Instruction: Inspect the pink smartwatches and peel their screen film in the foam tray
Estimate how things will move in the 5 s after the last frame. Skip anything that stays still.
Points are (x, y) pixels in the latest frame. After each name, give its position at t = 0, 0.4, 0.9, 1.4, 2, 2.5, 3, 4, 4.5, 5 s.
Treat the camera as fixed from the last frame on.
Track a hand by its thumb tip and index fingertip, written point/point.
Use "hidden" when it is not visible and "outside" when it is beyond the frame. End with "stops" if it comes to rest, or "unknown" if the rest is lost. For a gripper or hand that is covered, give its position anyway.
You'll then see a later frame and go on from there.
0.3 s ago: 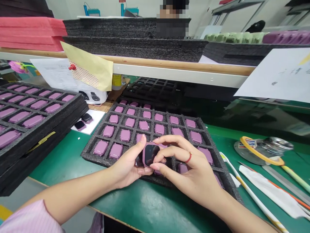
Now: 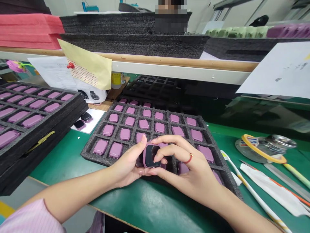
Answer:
pink square smartwatch: (153, 156) (154, 158) (154, 159) (154, 159) (154, 160) (155, 147) (156, 146) (161, 142) stops
pink square smartwatch: (140, 160) (141, 161) (140, 162) (140, 163) (139, 161) (132, 140) (149, 155) (152, 160) stops
left hand: (149, 132)/(161, 160) (153, 135)/(168, 156) (151, 134)/(170, 155) (150, 135)/(167, 157) (148, 134)/(165, 155) (132, 119)/(139, 132) (150, 133)/(160, 150) (153, 136)/(167, 157) (151, 136)/(165, 157) (150, 136)/(163, 158)
right hand: (151, 166)/(156, 162) (180, 136)/(180, 145) (182, 136)/(186, 130) (174, 177)/(154, 172) (148, 170)/(153, 146) (154, 151)/(155, 137) (150, 165)/(153, 160) (194, 134)/(196, 142) (178, 150)/(177, 149) (168, 182)/(149, 175)

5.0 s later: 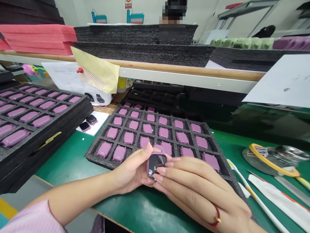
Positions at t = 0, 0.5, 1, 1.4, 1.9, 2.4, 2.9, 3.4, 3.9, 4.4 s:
pink square smartwatch: (166, 148) (166, 148) (166, 148) (166, 148) (166, 148) (166, 148) (155, 155) (164, 109) stops
pink square smartwatch: (157, 166) (160, 171) (156, 166) (156, 165) (156, 164) (163, 148) (161, 153) (167, 107) (179, 110) (178, 112)
left hand: (156, 141)/(169, 164) (157, 146)/(159, 163) (156, 139)/(171, 167) (156, 138)/(171, 162) (154, 138)/(169, 162) (144, 131)/(147, 140) (148, 132)/(147, 142) (149, 133)/(149, 147) (151, 136)/(152, 151) (155, 140)/(154, 154)
right hand: (174, 188)/(155, 179) (151, 179)/(157, 155) (152, 179)/(156, 148) (153, 177)/(155, 149) (153, 176)/(153, 150) (162, 153)/(160, 139) (159, 160)/(152, 148) (160, 109)/(162, 105) (178, 110)/(179, 106) (182, 115)/(182, 110)

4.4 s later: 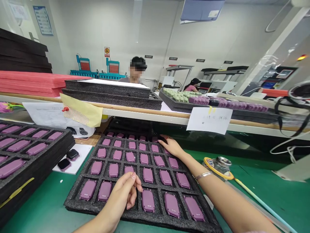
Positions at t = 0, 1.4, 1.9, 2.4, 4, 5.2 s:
black foam tray of pink watches: (139, 170) (139, 178) (41, 180) outside (10, 129) (10, 129)
orange plastic pry stick: hidden hidden hidden (181, 191) (181, 187) (168, 181)
left hand: (138, 171)/(139, 185) (59, 188)/(63, 183) unknown

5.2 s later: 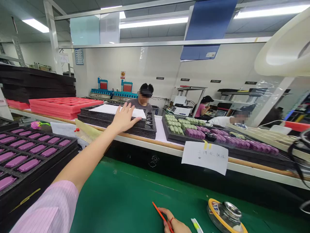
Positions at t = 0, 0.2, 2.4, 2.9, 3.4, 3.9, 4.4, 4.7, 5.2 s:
orange plastic pry stick: (163, 218) (162, 216) hidden hidden (175, 220) (161, 195) (164, 202) stops
large white sheet: (118, 111) (119, 111) (208, 129) stops
round black smartwatch: hidden hidden hidden (141, 109) (141, 172) (143, 195) (145, 199) (145, 200) (144, 197)
left hand: (141, 117)/(136, 111) (136, 123)/(129, 118) (142, 113)/(140, 110) (145, 107)/(143, 104) (143, 169)/(144, 171) (142, 187)/(149, 190) (143, 190)/(150, 192) (143, 189)/(150, 192) (148, 204)/(154, 195)

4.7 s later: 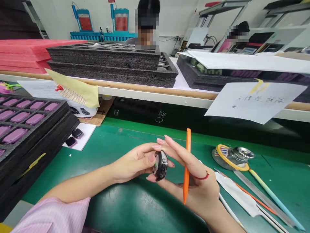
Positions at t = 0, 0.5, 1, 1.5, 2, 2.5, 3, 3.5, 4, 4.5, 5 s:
orange plastic pry stick: (187, 166) (187, 164) (186, 168) (183, 168) (204, 166) (181, 166) (187, 163) (193, 168) (199, 169) (202, 168) (248, 157)
clear round screen film: hidden hidden hidden hidden hidden hidden hidden hidden hidden (164, 176) (202, 154)
left hand: (158, 155)/(164, 154) (167, 173)/(169, 155) (169, 194)/(156, 162) (169, 197)/(152, 165) (170, 196)/(158, 157) (167, 179)/(168, 161) (174, 203)/(155, 133) (169, 187)/(166, 150) (167, 188)/(170, 152) (157, 174)/(168, 175) (147, 163)/(177, 162)
right hand: (152, 171)/(166, 136) (159, 165)/(165, 138) (154, 176)/(160, 143) (151, 178)/(156, 145) (162, 204)/(168, 157) (157, 179)/(181, 177) (156, 174)/(181, 182) (152, 190)/(170, 184) (167, 175)/(162, 166) (168, 171)/(169, 173) (213, 144)/(228, 138)

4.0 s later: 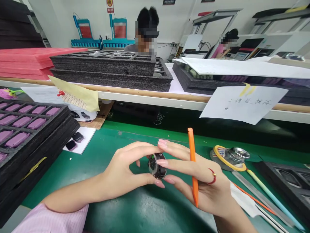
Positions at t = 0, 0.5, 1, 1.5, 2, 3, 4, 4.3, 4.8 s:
orange plastic pry stick: (193, 167) (195, 166) (236, 154) (210, 155) (186, 158) (184, 158) (228, 163) (200, 170) (184, 165)
clear round screen film: hidden (161, 174) (196, 153) (169, 139) (148, 149) (146, 148) (185, 165) (160, 177) hidden
left hand: (165, 187)/(167, 153) (154, 173)/(166, 175) (146, 163)/(174, 162) (150, 161)/(177, 161) (149, 155)/(168, 167) (148, 155)/(172, 166) (145, 155)/(172, 163) (148, 158)/(169, 168) (149, 146)/(162, 163)
right hand: (164, 174)/(159, 164) (165, 171)/(166, 172) (205, 144)/(218, 137) (180, 154)/(184, 139) (162, 160)/(160, 151) (161, 161)/(160, 153) (193, 154)/(200, 156) (165, 167)/(165, 168) (148, 180)/(152, 151)

